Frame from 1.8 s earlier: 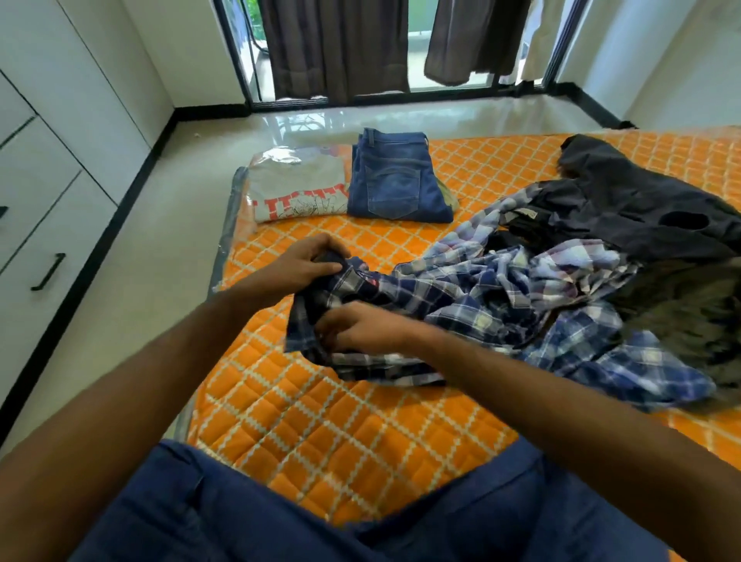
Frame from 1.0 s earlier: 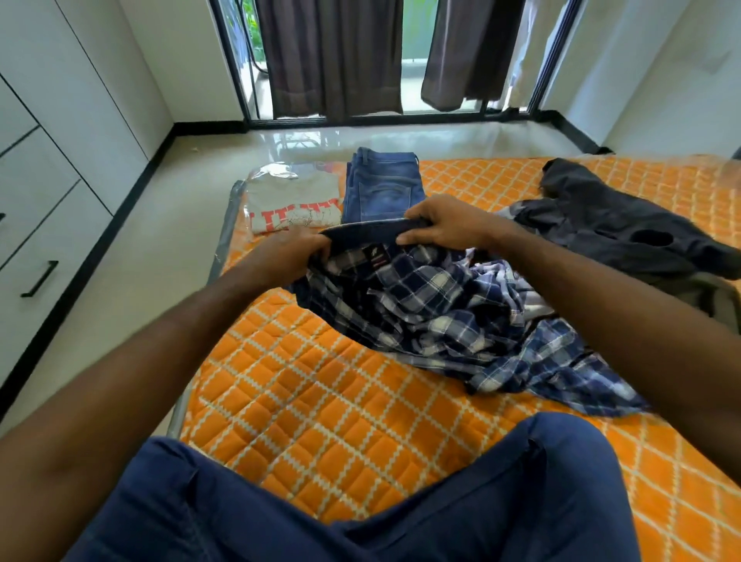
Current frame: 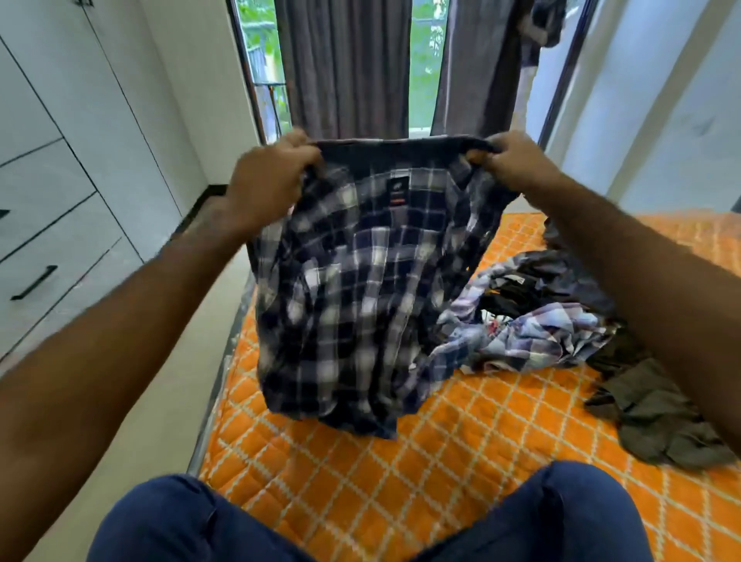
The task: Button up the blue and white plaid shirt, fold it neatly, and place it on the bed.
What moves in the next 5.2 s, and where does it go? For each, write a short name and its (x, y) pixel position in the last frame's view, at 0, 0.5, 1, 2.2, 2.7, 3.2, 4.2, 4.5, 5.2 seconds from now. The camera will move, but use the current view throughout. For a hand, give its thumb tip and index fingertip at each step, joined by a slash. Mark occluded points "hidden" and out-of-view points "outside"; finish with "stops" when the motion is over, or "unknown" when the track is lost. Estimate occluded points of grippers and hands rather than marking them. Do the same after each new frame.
blue and white plaid shirt: (359, 290) (387, 340) (394, 372) (403, 371) (419, 353) (396, 296) (403, 243) (409, 315) (403, 372)
purple and white checked shirt: (533, 333) (533, 333) (552, 316) (583, 309) (618, 329) stops
black garment: (562, 278) (562, 278) (562, 278) (645, 279) stops
olive green shirt: (660, 411) (660, 411) (660, 411) (683, 365) (712, 398) stops
left hand: (306, 176)/(318, 172) (395, 263)/(395, 244) (406, 321)/(410, 312) (434, 309)/(439, 299) (450, 266)/(450, 265) (383, 102)/(381, 103) unknown
right hand: (465, 155)/(473, 167) (400, 258)/(396, 252) (490, 365)/(476, 316) (533, 314)/(529, 312) (446, 309)/(440, 291) (449, 285)/(447, 274) (683, 50)/(636, 73) (559, 164)/(560, 159) (472, 271)/(477, 258)

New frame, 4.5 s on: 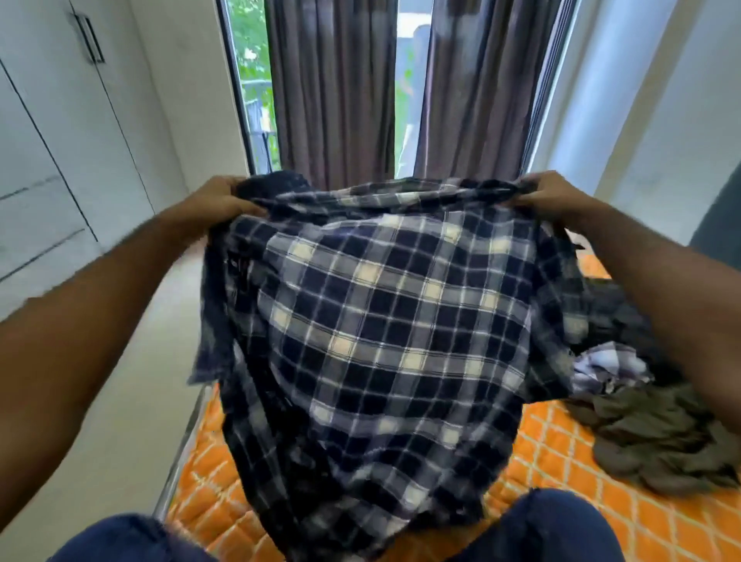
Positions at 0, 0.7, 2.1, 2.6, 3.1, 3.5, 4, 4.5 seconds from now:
blue and white plaid shirt: (382, 342) (382, 403) (382, 385) (383, 380) (373, 374) (385, 380) (375, 382) (368, 406)
left hand: (266, 220)/(269, 202) (298, 303)/(285, 290) (250, 371)/(248, 382) (304, 396)/(304, 382) (320, 410)/(314, 388) (319, 419)/(312, 391) (283, 391)/(244, 390) (303, 330)/(293, 323)
right hand: (509, 209)/(510, 205) (446, 305)/(451, 293) (460, 425)/(456, 432) (373, 450)/(383, 422) (400, 410)/(402, 429) (429, 354)/(453, 378) (401, 410)/(410, 375) (368, 404)/(366, 406)

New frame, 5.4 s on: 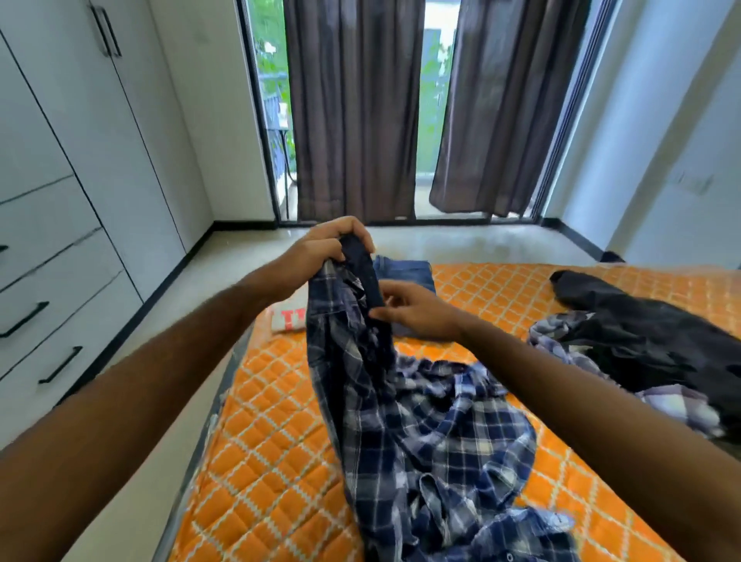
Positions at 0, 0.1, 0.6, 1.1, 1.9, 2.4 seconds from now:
blue and white plaid shirt: (399, 423) (402, 408) (424, 238) (442, 247) (415, 163) (400, 67)
left hand: (342, 260)/(367, 251) (336, 224)/(363, 217) (289, 55)/(310, 46) (279, 18)/(307, 31) outside outside
right hand: (372, 314)/(367, 309) (387, 285)/(381, 285) (553, 28)/(530, 11) (606, 57)/(563, 48) outside outside

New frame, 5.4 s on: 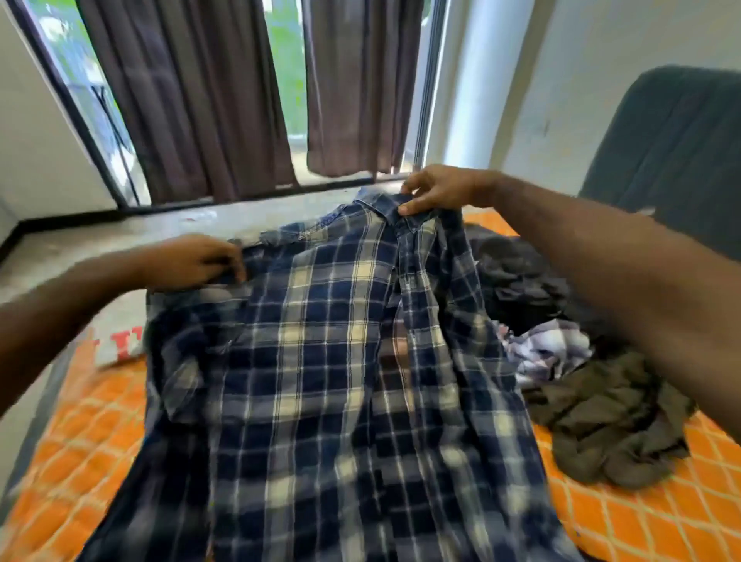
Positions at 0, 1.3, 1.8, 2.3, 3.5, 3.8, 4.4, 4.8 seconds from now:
blue and white plaid shirt: (342, 382) (362, 390) (373, 385) (379, 389) (370, 419) (361, 425) (367, 441) (377, 440)
purple and white checked shirt: (544, 351) (522, 343) (554, 318) (542, 319) stops
black garment: (515, 276) (515, 276) (581, 268) stops
olive green shirt: (614, 417) (614, 417) (634, 396) (634, 389) stops
left hand: (223, 281)/(228, 276) (412, 344)/(412, 327) (414, 326)/(418, 308) (393, 313)/(402, 293) (428, 408)/(419, 373) (447, 465)/(427, 453) (403, 493)/(387, 476) (433, 515)/(419, 462)
right hand: (402, 214)/(411, 212) (449, 336)/(444, 327) (496, 313)/(493, 308) (457, 329)/(472, 335) (494, 423)/(502, 427) (509, 467)/(513, 476) (564, 476)/(555, 487) (503, 544)/(501, 503)

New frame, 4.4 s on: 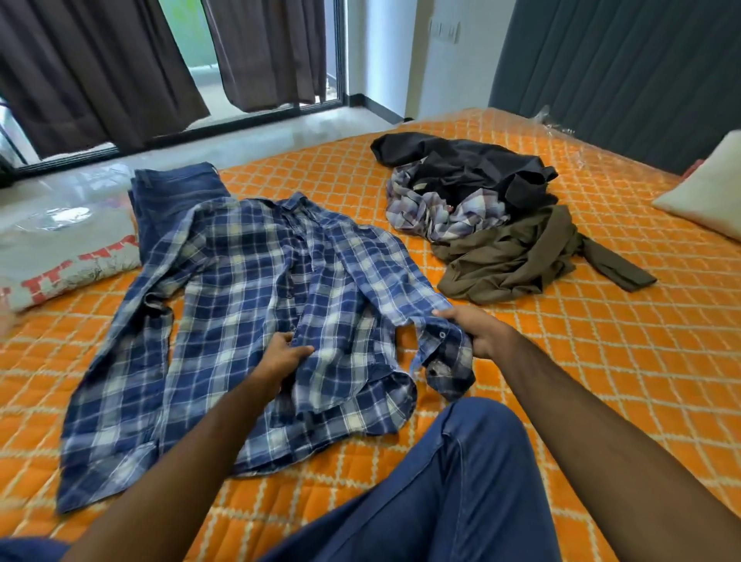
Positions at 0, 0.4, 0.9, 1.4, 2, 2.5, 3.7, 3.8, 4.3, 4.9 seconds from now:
blue and white plaid shirt: (278, 319) (286, 316) (293, 318) (295, 316) (283, 316) (282, 320) (286, 316) stops
left hand: (312, 351)/(302, 345) (339, 364)/(327, 331) (329, 356)/(318, 338) (289, 401)/(295, 382) (279, 447)/(282, 413) (262, 473)/(265, 466) (294, 374)/(290, 371) stops
right hand: (431, 315)/(428, 326) (387, 367)/(388, 343) (434, 363)/(429, 359) (355, 429)/(341, 397) (340, 430)/(333, 425) (347, 450)/(339, 453) (308, 371)/(315, 368) (307, 371)/(311, 368) (301, 369)/(301, 369) (303, 365)/(300, 368)

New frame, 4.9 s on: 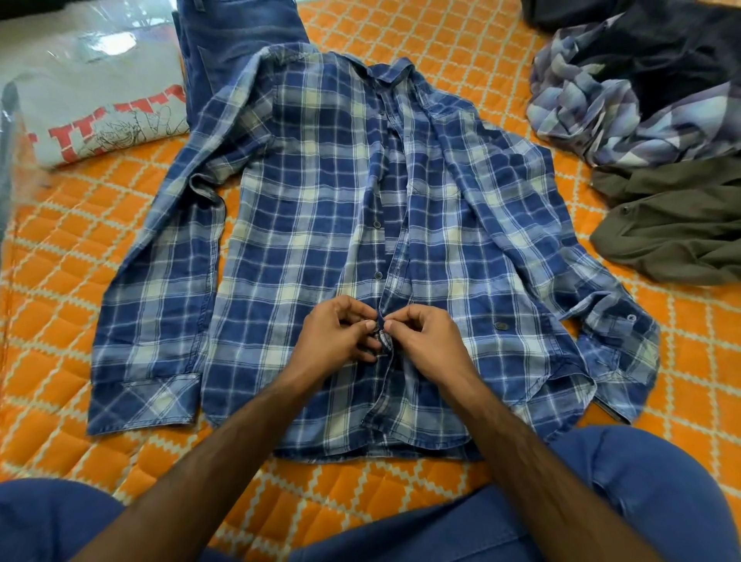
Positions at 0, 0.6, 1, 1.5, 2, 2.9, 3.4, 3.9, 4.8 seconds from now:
left hand: (371, 324)/(371, 319) (376, 326)/(374, 317) (362, 325)/(365, 304) (372, 274)/(376, 263) (382, 274)/(380, 271) (377, 268)/(375, 267) (377, 267)/(375, 269) (375, 266)/(372, 267) (371, 223)/(376, 214)
right hand: (388, 319)/(383, 322) (376, 329)/(383, 335) (384, 326)/(385, 334) (387, 267)/(397, 268) (392, 266)/(402, 260) (386, 270)/(388, 263) (381, 272)/(387, 265) (385, 272)/(393, 260) (376, 228)/(402, 219)

